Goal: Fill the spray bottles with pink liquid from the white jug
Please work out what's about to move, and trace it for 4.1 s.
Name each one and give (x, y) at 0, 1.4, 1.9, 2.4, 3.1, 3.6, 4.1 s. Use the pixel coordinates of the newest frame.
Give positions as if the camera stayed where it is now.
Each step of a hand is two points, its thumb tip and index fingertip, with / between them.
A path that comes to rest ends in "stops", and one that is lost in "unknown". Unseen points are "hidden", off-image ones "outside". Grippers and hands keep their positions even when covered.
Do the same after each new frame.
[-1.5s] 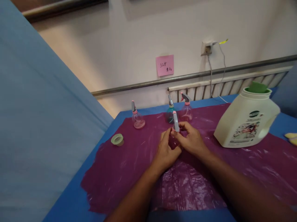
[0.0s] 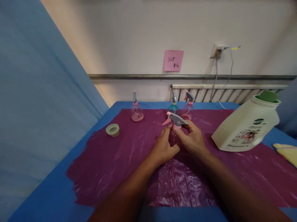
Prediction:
clear pink spray bottle: (174, 138) hidden (180, 135) (179, 129) (167, 129) (170, 131) (173, 131)
grey and pink spray head: (176, 119) (184, 128) (121, 169) (120, 162) stops
white jug with green spout: (247, 125) (247, 125) (247, 125) (247, 125) hidden hidden (234, 125)
right hand: (174, 128)/(175, 124) (174, 139)/(179, 122) (120, 167)/(119, 168) (154, 156)/(144, 148) unknown

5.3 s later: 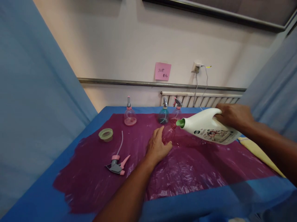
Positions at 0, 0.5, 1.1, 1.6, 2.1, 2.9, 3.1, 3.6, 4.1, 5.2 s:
right hand: (215, 113)/(217, 113) (216, 112)/(218, 113) (215, 110)/(218, 111) (215, 109)/(219, 109) (215, 109)/(219, 109) stops

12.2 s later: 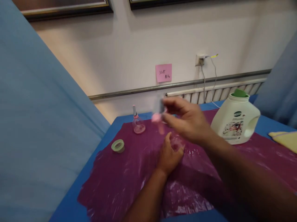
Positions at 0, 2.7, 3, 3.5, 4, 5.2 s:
grey and pink spray head: (160, 113) (175, 127) stops
right hand: (160, 115)/(156, 107) (174, 132)/(179, 130) (173, 132)/(179, 129) (179, 129)/(175, 120) (175, 132)/(176, 121) (175, 133)/(176, 120)

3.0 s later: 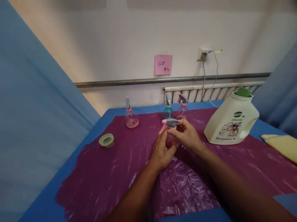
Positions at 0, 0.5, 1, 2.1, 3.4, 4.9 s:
clear pink spray bottle: (172, 141) (172, 139) (172, 140) (173, 139) hidden (148, 121)
grey and pink spray head: (170, 123) (171, 122) (170, 123) (171, 123) (172, 124) (149, 104)
right hand: (168, 130)/(174, 127) (174, 127)/(171, 117) (170, 130)/(172, 118) (170, 131)/(172, 117) (173, 132)/(176, 120) (144, 112)/(150, 106)

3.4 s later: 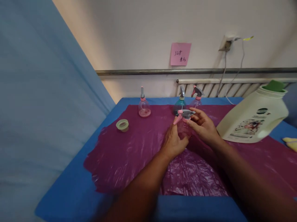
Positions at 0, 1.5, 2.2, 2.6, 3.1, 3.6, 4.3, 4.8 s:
grey and pink spray head: (185, 114) (161, 94) (158, 90) stops
teal spray bottle: (180, 105) (180, 105) (178, 106) (181, 112) (182, 130) (178, 129) stops
grey and green spray head: (182, 92) (182, 92) (180, 90) (184, 94) (188, 111) (183, 111) (180, 114) (182, 114)
right hand: (186, 121)/(189, 110) (156, 101)/(162, 96) (178, 92)/(181, 94) (185, 97)/(184, 98) (186, 116)/(185, 114) (182, 120)/(183, 115) (182, 123)/(186, 107) (181, 122)/(187, 106)

